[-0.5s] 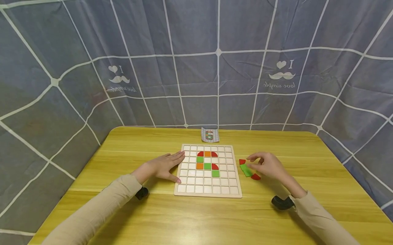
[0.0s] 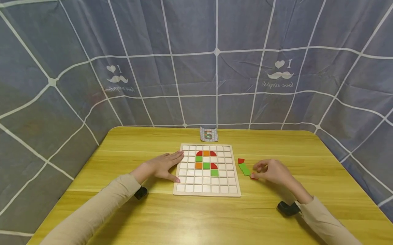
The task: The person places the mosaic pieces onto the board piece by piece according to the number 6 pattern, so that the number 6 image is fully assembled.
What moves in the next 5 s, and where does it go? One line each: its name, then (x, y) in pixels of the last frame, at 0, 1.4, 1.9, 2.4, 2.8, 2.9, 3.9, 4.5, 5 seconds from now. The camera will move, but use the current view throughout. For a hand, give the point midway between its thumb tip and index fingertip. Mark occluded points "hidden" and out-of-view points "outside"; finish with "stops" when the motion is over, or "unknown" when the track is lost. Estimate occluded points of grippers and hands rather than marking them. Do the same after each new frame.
red quarter-circle mosaic piece: (253, 176) (257, 171) (256, 171) (252, 169) (244, 170) (242, 170) (222, 175) (217, 180) (215, 179)
right hand: (250, 173) (253, 173) (253, 173) (248, 173) (241, 173) (238, 173) (218, 178) (212, 182) (212, 181)

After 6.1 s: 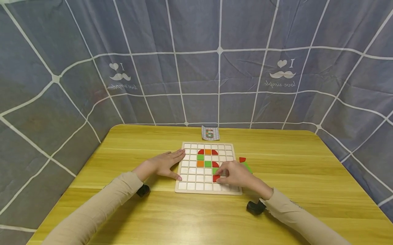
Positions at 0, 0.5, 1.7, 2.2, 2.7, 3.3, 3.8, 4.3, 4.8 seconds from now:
green square mosaic piece: (248, 172) (248, 172) (248, 172) (249, 171) (248, 173) (247, 174) (246, 175) (243, 172) (236, 171)
right hand: (214, 180) (221, 175) (248, 170) (248, 171) (247, 173) (246, 176) (246, 176) (241, 174) (234, 173)

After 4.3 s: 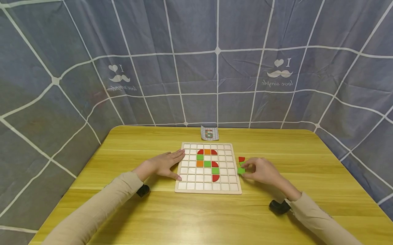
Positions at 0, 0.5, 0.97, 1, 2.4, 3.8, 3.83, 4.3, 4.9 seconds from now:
green square mosaic piece: (241, 171) (235, 170) (226, 170) (226, 170) (208, 177) stops
right hand: (240, 173) (233, 173) (225, 172) (224, 172) (206, 180) (205, 179) (205, 179) (212, 174) (232, 163)

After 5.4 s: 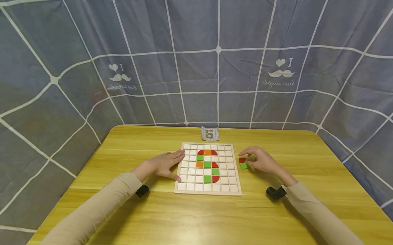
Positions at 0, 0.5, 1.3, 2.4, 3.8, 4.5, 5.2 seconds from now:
red quarter-circle mosaic piece: (242, 160) (242, 160) (242, 160) (243, 158) (221, 165) (210, 171) (200, 176)
right hand: (241, 159) (240, 159) (242, 160) (243, 160) (221, 169) (209, 174) (200, 179)

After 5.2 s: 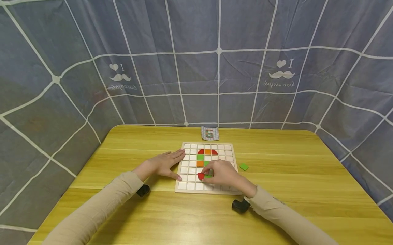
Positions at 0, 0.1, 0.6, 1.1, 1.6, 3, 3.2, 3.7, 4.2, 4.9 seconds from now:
right hand: (200, 179) (200, 179) (200, 179) (199, 180) (199, 179) (243, 165) (243, 167) (243, 169) (243, 169) (237, 164)

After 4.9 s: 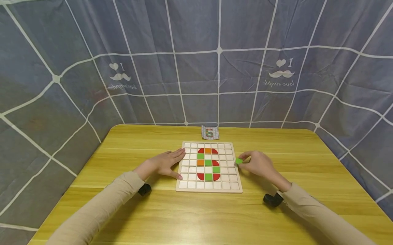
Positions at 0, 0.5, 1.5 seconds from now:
green square mosaic piece: (239, 161) (227, 160) (204, 165)
right hand: (237, 163) (225, 162) (203, 167)

